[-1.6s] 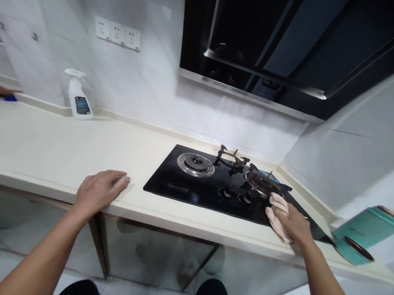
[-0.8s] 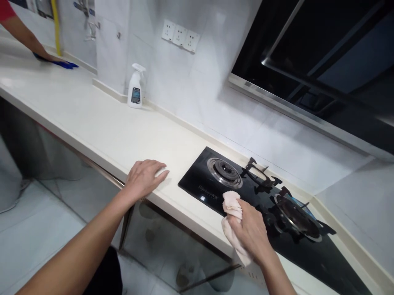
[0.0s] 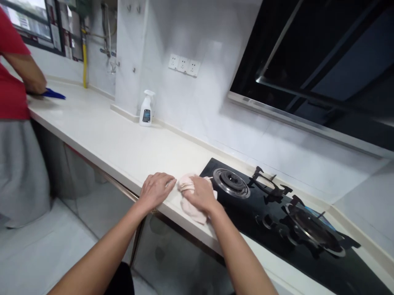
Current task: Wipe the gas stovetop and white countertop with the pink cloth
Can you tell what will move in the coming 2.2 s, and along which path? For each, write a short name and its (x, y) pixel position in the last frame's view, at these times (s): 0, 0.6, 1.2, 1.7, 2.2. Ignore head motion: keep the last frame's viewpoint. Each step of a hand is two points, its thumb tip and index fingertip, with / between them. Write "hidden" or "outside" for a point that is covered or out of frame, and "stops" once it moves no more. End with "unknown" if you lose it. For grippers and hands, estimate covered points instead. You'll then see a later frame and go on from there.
pink cloth: (193, 200) (194, 264) (234, 232) (227, 228) (178, 193)
right hand: (185, 192)/(188, 182) (192, 276)/(182, 245) (240, 220)/(239, 207) (226, 233)/(222, 224) (182, 194)/(178, 190)

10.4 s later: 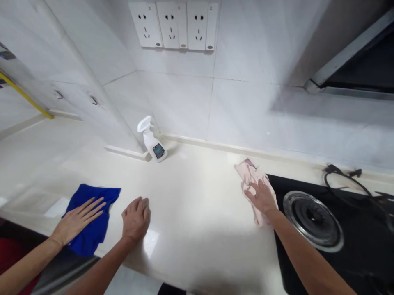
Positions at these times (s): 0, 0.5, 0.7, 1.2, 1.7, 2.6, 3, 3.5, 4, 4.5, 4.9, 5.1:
pink cloth: (256, 188) (262, 262) (259, 264) (145, 271) (224, 250) (202, 202) (152, 249) (162, 237) (146, 244) (152, 265) (151, 268) (157, 268)
left hand: (146, 207)/(146, 200) (148, 210)/(149, 202) (143, 237)/(145, 225) outside outside outside (156, 276)/(164, 261) (197, 260)/(190, 237) (144, 236)/(153, 224) (105, 255)/(123, 240) (113, 265)/(138, 226) (139, 272)/(148, 227)
right hand: (247, 192)/(249, 185) (250, 274)/(256, 261) (238, 263)/(247, 253) (129, 294)/(135, 279) (251, 241)/(250, 226) (196, 204)/(200, 193) (174, 250)/(171, 237) (247, 239)/(249, 228) (243, 239)/(243, 229) (188, 266)/(184, 228) (180, 271)/(167, 262) (178, 272)/(176, 268)

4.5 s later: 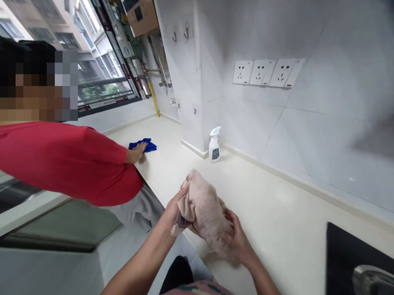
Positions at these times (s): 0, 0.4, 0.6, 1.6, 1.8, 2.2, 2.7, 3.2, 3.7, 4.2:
pink cloth: (203, 213) (204, 213) (204, 219) (222, 215) (224, 216) (223, 218) (229, 217) (227, 210) (226, 213) (231, 206)
left hand: (192, 185)/(196, 187) (196, 191)/(203, 185) (202, 205)/(205, 191) (185, 213)/(185, 212) (194, 212)/(192, 208) (199, 203)/(200, 203) (209, 205)/(210, 203) (197, 186)/(197, 183) (199, 209)/(197, 206) (225, 193)/(224, 190)
right hand: (223, 233)/(223, 211) (218, 230)/(207, 223) (213, 235)/(210, 234) (250, 235)/(249, 232) (253, 216)/(255, 216) (241, 202)/(246, 207) (254, 215)/(253, 218) (260, 204)/(263, 207) (254, 225)/(256, 225) (293, 252)/(294, 248)

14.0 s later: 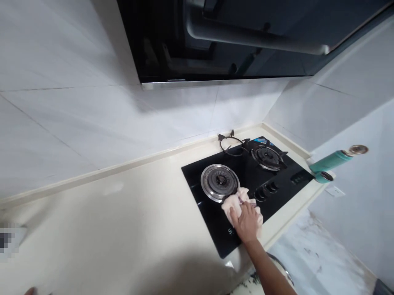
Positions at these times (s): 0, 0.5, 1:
pink cloth: (241, 208) (278, 230) (273, 213)
right hand: (232, 208)/(237, 206) (279, 233)/(286, 227) (267, 215)/(279, 212)

